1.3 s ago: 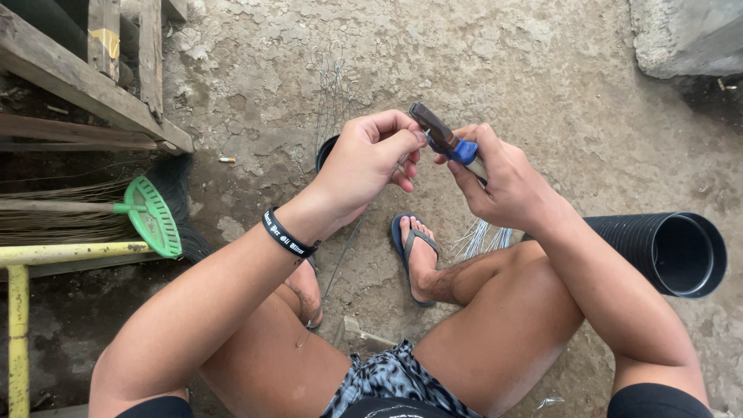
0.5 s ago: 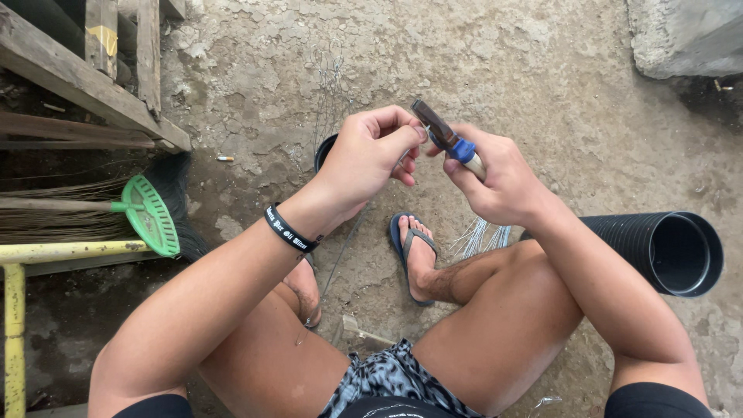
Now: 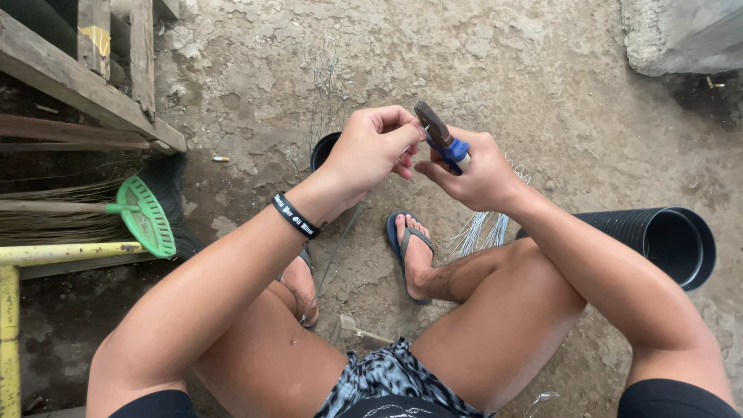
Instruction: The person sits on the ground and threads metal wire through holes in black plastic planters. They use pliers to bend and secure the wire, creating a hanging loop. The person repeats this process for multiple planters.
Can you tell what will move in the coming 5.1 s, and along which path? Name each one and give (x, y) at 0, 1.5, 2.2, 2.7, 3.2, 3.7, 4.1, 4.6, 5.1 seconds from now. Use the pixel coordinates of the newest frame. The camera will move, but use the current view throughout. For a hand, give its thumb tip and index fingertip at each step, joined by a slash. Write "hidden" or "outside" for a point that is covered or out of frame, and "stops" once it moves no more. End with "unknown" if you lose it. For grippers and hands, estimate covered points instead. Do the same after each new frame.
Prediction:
blue and white pliers: (446, 140) (360, 248) stops
three-strand wire hanger: (395, 160) (319, 103) (401, 66) (356, 42) (340, 40) (316, 40) (406, 106) (324, 159) (305, 135)
left hand: (420, 128)/(422, 140) outside (421, 100)/(420, 106) outside outside outside (405, 109)/(399, 106) (416, 141)/(413, 135) (414, 130)/(411, 124)
right hand: (420, 167)/(437, 162) (395, 206)/(389, 214) (421, 126)/(411, 132) (438, 126)/(435, 133) (437, 134)/(435, 141) (434, 150)/(433, 157) (438, 137)/(436, 95) (425, 138)/(429, 132) (425, 133)/(429, 125)

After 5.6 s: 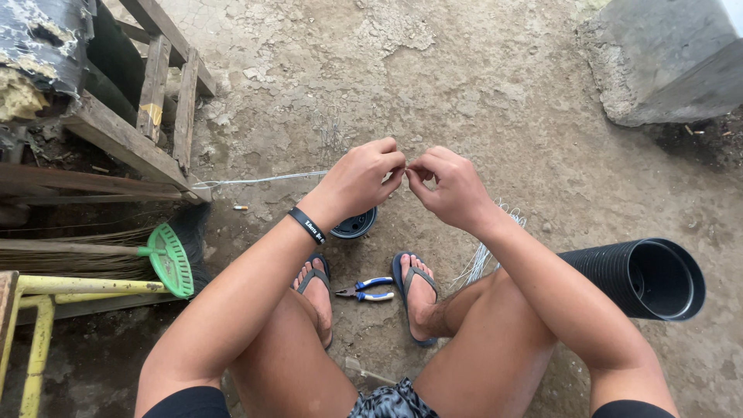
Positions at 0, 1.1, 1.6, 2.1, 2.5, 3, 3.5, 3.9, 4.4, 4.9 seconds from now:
three-strand wire hanger: (306, 175) (306, 198) (313, 204) (425, 160) (415, 165) (434, 221) (440, 260) (419, 274) (428, 268) (421, 259)
left hand: (401, 174)/(396, 170) (396, 162)/(398, 161) (399, 157)/(400, 158) (394, 174)/(394, 173) (381, 147)/(384, 139) (428, 166)/(438, 150) (439, 241)/(445, 218) (430, 245)/(433, 230) (428, 238)/(432, 226) (426, 237)/(432, 227)
right hand: (409, 176)/(411, 170) (407, 164)/(410, 168) (415, 156)/(417, 164) (489, 145)/(490, 153) (501, 193)/(495, 205) (455, 221)/(466, 194) (441, 246)/(434, 235) (431, 253)/(424, 243) (432, 249)/(429, 238) (429, 240)/(428, 236)

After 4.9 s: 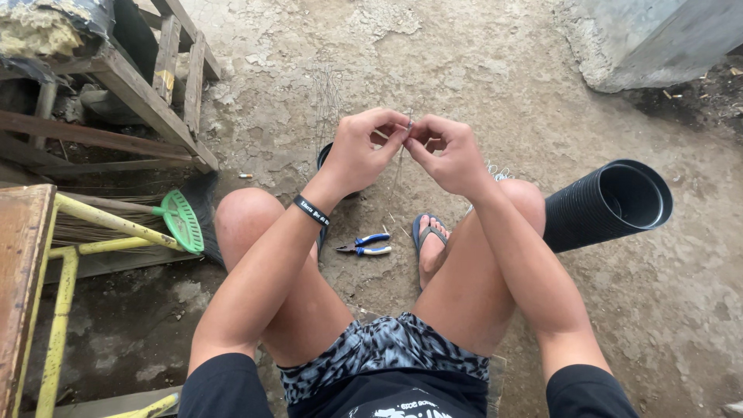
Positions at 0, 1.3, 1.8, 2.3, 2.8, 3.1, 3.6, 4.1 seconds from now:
three-strand wire hanger: (402, 158) (400, 130) (390, 133) (391, 132) (387, 133) (389, 132) (375, 131) (386, 132)
left hand: (403, 132)/(408, 123) (397, 124)/(400, 109) (387, 118)/(393, 101) (385, 115)/(390, 100) (383, 114)/(386, 98) (379, 115)/(383, 101) (366, 104)/(369, 91) (376, 109)/(378, 95)
right hand: (408, 143)/(407, 140) (397, 160)/(393, 151) (400, 159)/(394, 158) (406, 150)/(403, 144) (396, 153)/(397, 144) (400, 155)/(402, 151) (395, 190)/(400, 190) (404, 152)/(398, 156)

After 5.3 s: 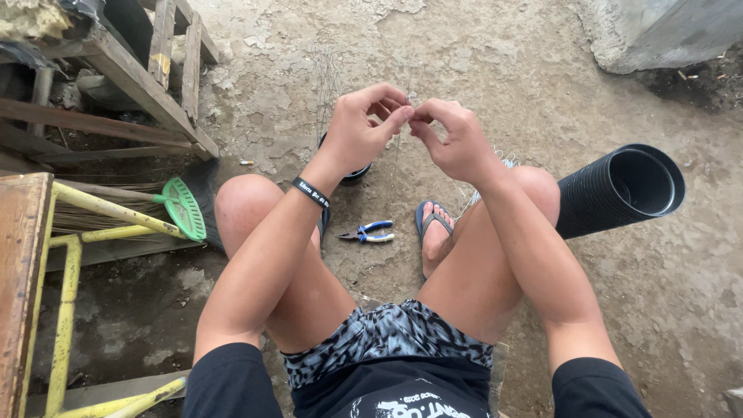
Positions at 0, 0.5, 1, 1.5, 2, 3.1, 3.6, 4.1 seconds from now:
three-strand wire hanger: (407, 121) (394, 119) (343, 128) (309, 114) (315, 100) (324, 97) (325, 108) (352, 116)
left hand: (406, 110)/(404, 108) (400, 92)/(396, 93) (334, 44)/(337, 52) (244, 22)/(250, 35) (246, 23)/(252, 34) (241, 16)/(250, 28) (255, 24)/(261, 37) (358, 57)/(362, 52)
right hand: (414, 127)/(412, 118) (407, 114)/(401, 115) (409, 123)/(405, 128) (422, 157)/(413, 155) (429, 168)/(425, 169) (422, 151)/(421, 139) (418, 156)/(425, 153) (415, 144)/(417, 112)

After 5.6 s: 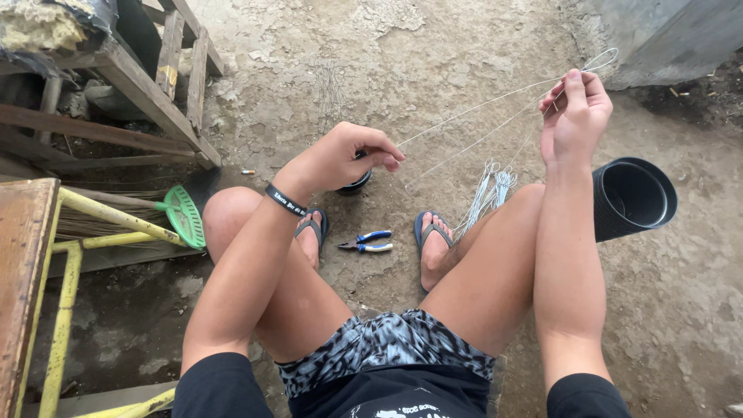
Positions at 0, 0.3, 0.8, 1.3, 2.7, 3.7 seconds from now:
three-strand wire hanger: (493, 111) (495, 127) (488, 105) (483, 107) (415, 114) (354, 94)
left hand: (389, 164)/(397, 160) (371, 147)/(376, 144) (358, 145)/(369, 134) (369, 147)/(369, 134) (405, 108)/(405, 111) (350, 44)/(351, 50)
right hand: (574, 73)/(568, 80) (554, 84)/(549, 95) (561, 73)/(554, 82) (558, 75)/(553, 82) (519, 121)/(531, 108) (604, 191)/(599, 201)

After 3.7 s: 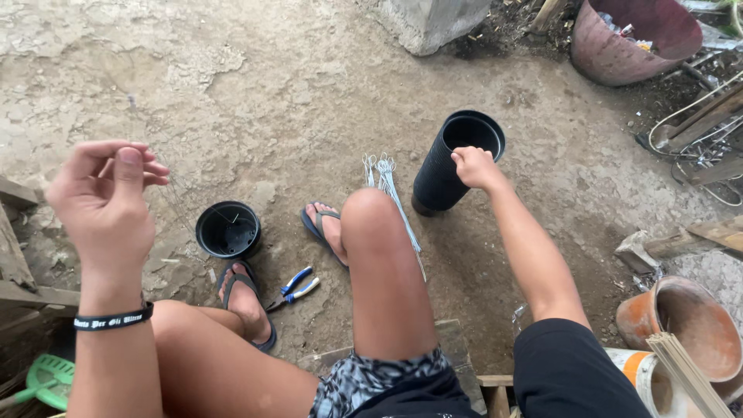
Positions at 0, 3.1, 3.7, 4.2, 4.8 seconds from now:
three-strand wire hanger: (168, 188) (191, 148) (218, 135) (187, 164) (191, 162)
black plastic planter: (472, 139) (259, 249) (263, 247) (251, 257) (254, 259)
right hand: (451, 151)/(452, 159) (307, 182)/(300, 183) (330, 185)/(319, 179) (317, 185)/(309, 181) (310, 205)/(303, 202)

